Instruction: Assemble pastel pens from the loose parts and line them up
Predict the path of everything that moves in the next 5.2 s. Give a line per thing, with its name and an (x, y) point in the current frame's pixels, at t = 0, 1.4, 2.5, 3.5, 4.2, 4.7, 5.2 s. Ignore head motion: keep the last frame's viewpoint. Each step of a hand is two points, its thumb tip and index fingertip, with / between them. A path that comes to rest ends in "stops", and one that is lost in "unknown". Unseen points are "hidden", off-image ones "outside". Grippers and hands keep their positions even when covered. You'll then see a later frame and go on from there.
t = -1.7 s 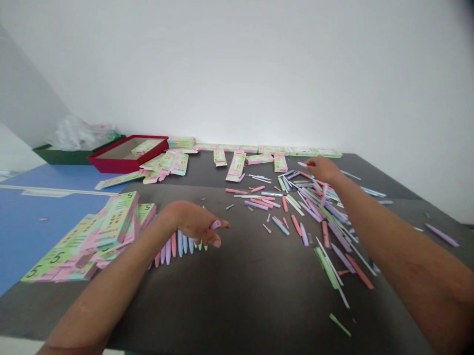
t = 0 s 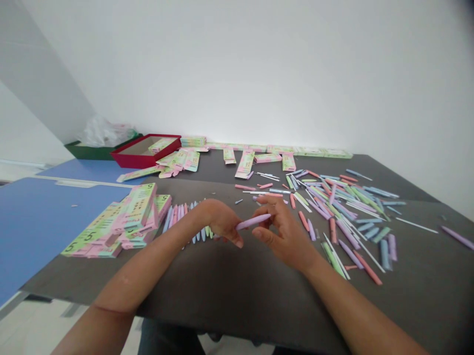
purple tapered pen barrel: (255, 221) (303, 191) (333, 223) (280, 212) (264, 228) (262, 240) (360, 237)
white ink refill: hidden hidden hidden (262, 211) (253, 223) (249, 216) (249, 219)
left hand: (242, 249)/(230, 246) (240, 247)/(249, 231) unknown
right hand: (253, 231)/(257, 204) (316, 190)/(311, 187) (339, 233)/(341, 237) (266, 209)/(264, 208) (248, 226)/(245, 227) (251, 242)/(247, 234) (343, 240)/(349, 247)

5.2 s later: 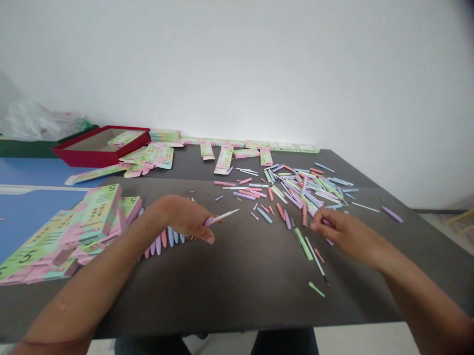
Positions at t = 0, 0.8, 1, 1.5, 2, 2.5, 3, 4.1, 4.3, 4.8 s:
purple pen upper barrel: (213, 223) (213, 226) (213, 226) (212, 226) (207, 219) (204, 216) (206, 219) (206, 217) (208, 219) (212, 222)
white ink refill: (229, 217) (229, 221) (229, 220) (227, 220) (223, 213) (221, 209) (223, 213) (223, 210) (225, 212) (228, 215)
right hand: (314, 227)/(318, 233) (277, 227)/(276, 228) (273, 220)/(271, 218) (268, 205)/(269, 203) (263, 172)/(263, 173) (258, 175)/(255, 175) (264, 173)/(261, 173) (261, 161)/(260, 165) (257, 172)/(258, 174) (250, 205)/(253, 209)

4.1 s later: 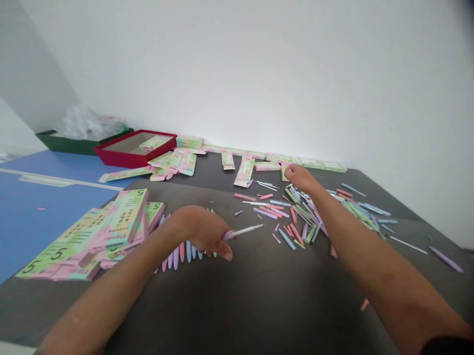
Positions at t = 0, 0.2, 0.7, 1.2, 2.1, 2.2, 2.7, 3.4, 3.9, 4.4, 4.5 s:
purple pen upper barrel: (229, 235) (231, 237) (235, 240) (235, 242) (237, 243) (235, 245) (235, 243) (235, 242) (234, 244) stops
purple tapered pen barrel: hidden hidden hidden hidden hidden hidden (278, 250) (287, 264) (301, 258) (299, 238) (298, 238)
white ink refill: (247, 230) (250, 232) (256, 238) (259, 238) (258, 241) (256, 242) (256, 239) (255, 238) (254, 238) (255, 242) (256, 242)
left hand: (229, 259)/(222, 253) (230, 262)/(227, 255) (234, 268)/(234, 258) (235, 268)/(230, 262) (235, 270)/(224, 266) stops
right hand: (286, 177)/(284, 181) (290, 193)/(291, 195) (286, 234)/(289, 238) (283, 233)/(286, 236) (272, 241)/(271, 242) (270, 242)/(269, 241) (270, 250)/(272, 233) (274, 266)/(274, 248) (289, 256)/(298, 235) (316, 229)/(315, 231) (314, 230)/(316, 231)

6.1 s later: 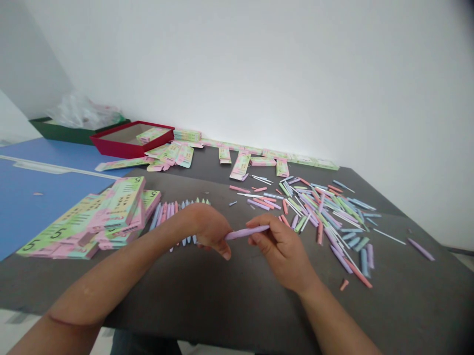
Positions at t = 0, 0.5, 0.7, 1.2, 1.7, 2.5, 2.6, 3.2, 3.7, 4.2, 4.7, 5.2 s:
purple pen upper barrel: (227, 237) (228, 237) (227, 237) (229, 240) (230, 240) (232, 236) (233, 239) (255, 219) (259, 218) (259, 215) (259, 213) (230, 212)
purple tapered pen barrel: (250, 232) (248, 233) (249, 231) (249, 236) (251, 236) (252, 234) (254, 234) (292, 209) (299, 207) (297, 207) (298, 208) hidden
left hand: (228, 259)/(218, 250) (228, 260)/(221, 250) (229, 258)/(220, 250) (229, 262)/(220, 251) (231, 263)/(222, 252) (231, 260)/(227, 253) (232, 258)/(234, 256) (242, 260)/(244, 231) (237, 258)/(242, 234) (235, 257)/(238, 235) (238, 256)/(240, 234) (222, 230)/(229, 205)
right hand: (254, 236)/(247, 228) (242, 237)/(253, 238) (249, 249)/(250, 213) (252, 241)/(256, 238) (252, 245)/(253, 234) (246, 245)/(241, 228) (244, 241)/(237, 233) (292, 206)/(282, 207) (296, 206)/(287, 206) (295, 205)/(284, 205) (295, 206)/(286, 205) (236, 223)/(230, 220)

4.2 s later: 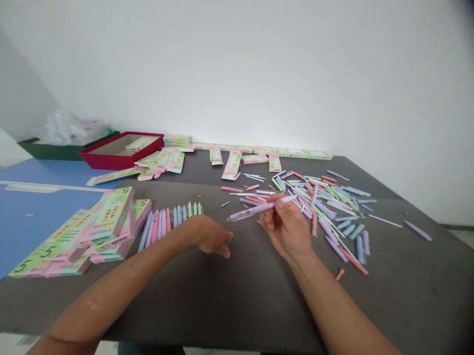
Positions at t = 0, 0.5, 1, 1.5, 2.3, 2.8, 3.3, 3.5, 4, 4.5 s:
purple pen upper barrel: (244, 214) (244, 212) (221, 214) (219, 212) stops
purple tapered pen barrel: (278, 202) (279, 203) hidden hidden (217, 235) stops
purple pen upper barrel: (250, 202) (250, 202) (250, 202) (250, 202) (250, 202) (250, 202) (250, 205) (249, 205) (247, 209) (236, 223)
left hand: (228, 258)/(232, 236) (230, 257)/(233, 234) (212, 233)/(219, 207) (207, 239)/(220, 214) (213, 246)/(223, 220) (217, 247)/(226, 223) (219, 250)/(224, 226) (219, 247)/(225, 222) (221, 248)/(225, 220) (230, 242)/(231, 207)
right hand: (280, 200)/(270, 202) (280, 201)/(272, 202) (227, 224)/(222, 222) (206, 228)/(204, 218) (277, 198)/(274, 201) (257, 208)/(253, 199) (262, 206)/(260, 205) (263, 205)/(259, 204) (260, 210)/(255, 206) (248, 220)/(244, 217)

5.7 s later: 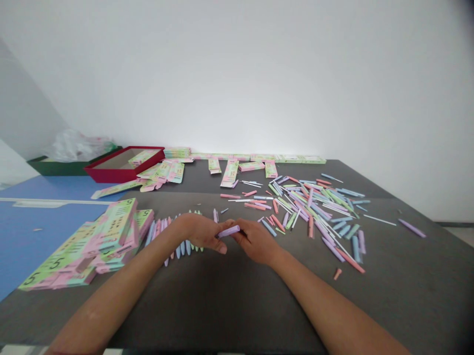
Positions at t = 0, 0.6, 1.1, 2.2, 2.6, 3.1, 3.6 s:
purple pen upper barrel: (229, 232) (228, 231) (229, 236) (228, 237) (223, 231) stops
small purple pen clicker: (260, 220) (260, 220) (260, 220) (261, 220) (261, 219) (260, 212) (258, 204)
left hand: (224, 254)/(234, 229) (222, 254)/(231, 229) (220, 260)/(221, 250) (221, 259)/(232, 227) (216, 252)/(228, 224) (213, 251)/(226, 224) (212, 250)/(226, 225)
right hand: (233, 233)/(229, 236) (232, 240)/(229, 225) (226, 241)/(222, 237) (266, 222)/(266, 221) (262, 219)/(262, 216) (260, 211)/(258, 211) (257, 206)/(257, 204)

